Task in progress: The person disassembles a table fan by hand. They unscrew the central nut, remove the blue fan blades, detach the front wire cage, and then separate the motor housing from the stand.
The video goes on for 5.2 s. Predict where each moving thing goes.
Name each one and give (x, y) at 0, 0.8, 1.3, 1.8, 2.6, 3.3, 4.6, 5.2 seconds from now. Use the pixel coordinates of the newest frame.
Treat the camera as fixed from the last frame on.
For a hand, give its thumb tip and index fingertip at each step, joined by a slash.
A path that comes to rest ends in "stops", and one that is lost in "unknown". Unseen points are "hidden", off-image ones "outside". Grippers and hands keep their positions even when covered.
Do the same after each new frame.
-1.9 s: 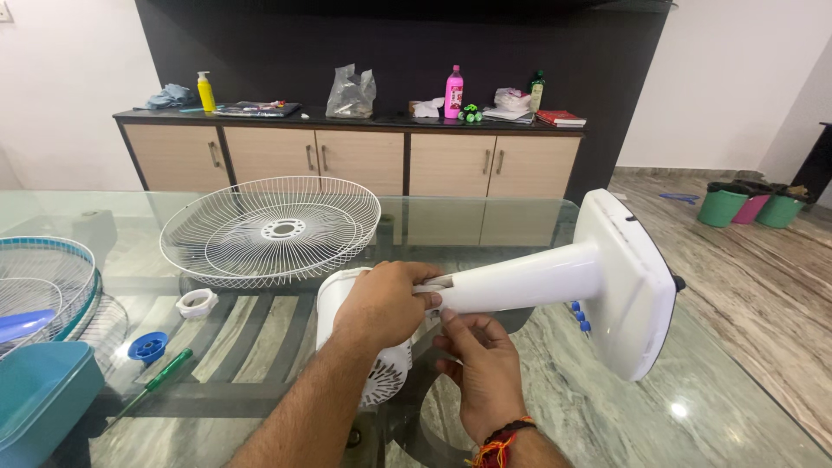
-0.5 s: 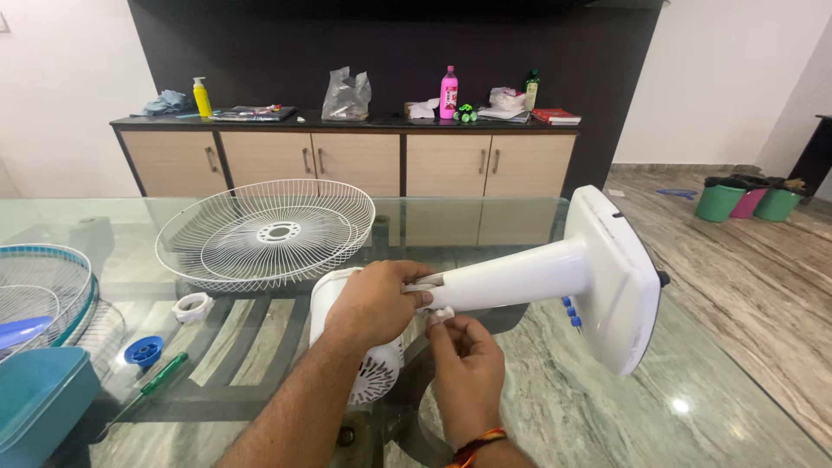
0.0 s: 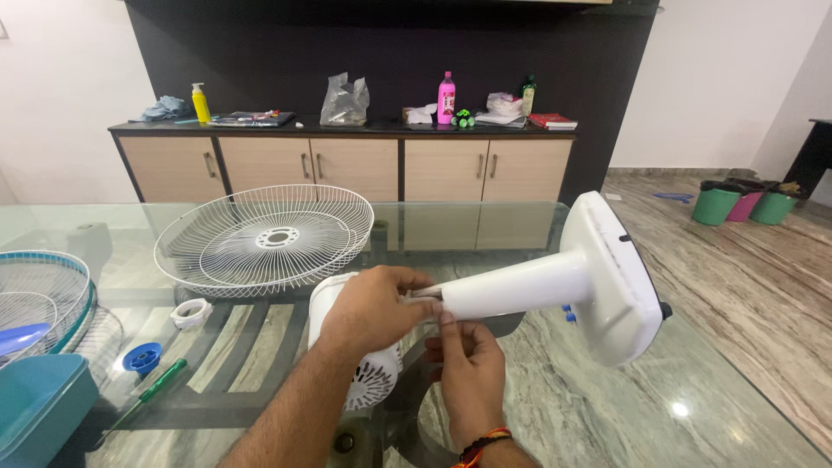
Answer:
left hand: (434, 307)/(425, 287) (424, 322)/(429, 294) stops
right hand: (445, 313)/(437, 332) (431, 338)/(439, 329) (436, 324)/(434, 329) (440, 320)/(437, 328) (445, 320)/(433, 330) (431, 325)/(434, 323) (440, 320)/(441, 325) (440, 328)/(444, 326)

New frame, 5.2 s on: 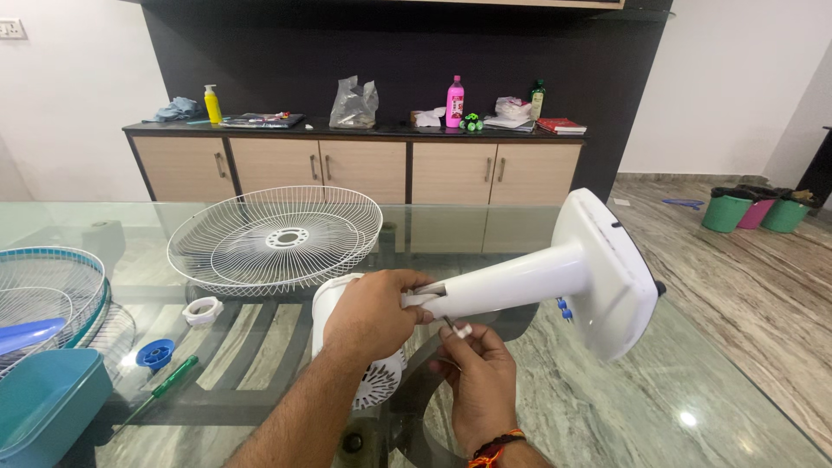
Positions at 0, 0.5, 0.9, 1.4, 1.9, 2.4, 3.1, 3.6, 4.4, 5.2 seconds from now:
white table fan body with motor and stand: (493, 287) (493, 280) (496, 287) (494, 292) (489, 295) (492, 295) (492, 297) (482, 296) (474, 296) (474, 296)
small white knob bolt: (460, 330) (456, 325) (448, 315) hidden hidden hidden (231, 339) stops
green screwdriver: (157, 393) (157, 393) (157, 393) (157, 393) (157, 393) (157, 393) (157, 393) (157, 393) (187, 335) (456, 356)
left hand: (432, 321)/(430, 288) (428, 307)/(428, 280) (445, 319)/(443, 303) (351, 291)/(350, 282) (237, 340)/(229, 336) (248, 336)/(236, 317) (404, 376)/(346, 297) (314, 330)/(307, 308) (196, 345)/(195, 305) (455, 368)/(467, 358)
right hand: (448, 332)/(452, 330) (466, 322)/(456, 320) (450, 326)/(440, 324) (465, 319)/(452, 316) (453, 324)/(445, 324) (498, 313)/(518, 316) (498, 307)/(492, 303) (477, 313)/(473, 313) (477, 321)/(486, 327) (462, 326)/(441, 337)

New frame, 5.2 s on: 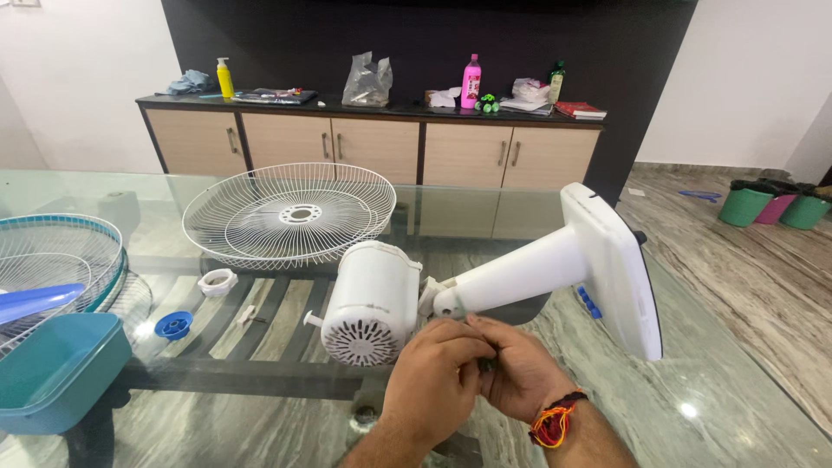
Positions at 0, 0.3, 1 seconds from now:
green screwdriver: (478, 346) (502, 307) (502, 298)
left hand: (472, 358)/(485, 349) (462, 351)/(455, 341) (402, 295)/(437, 297)
right hand: (479, 317)/(457, 327) (496, 303)/(485, 309) (501, 302)/(486, 303)

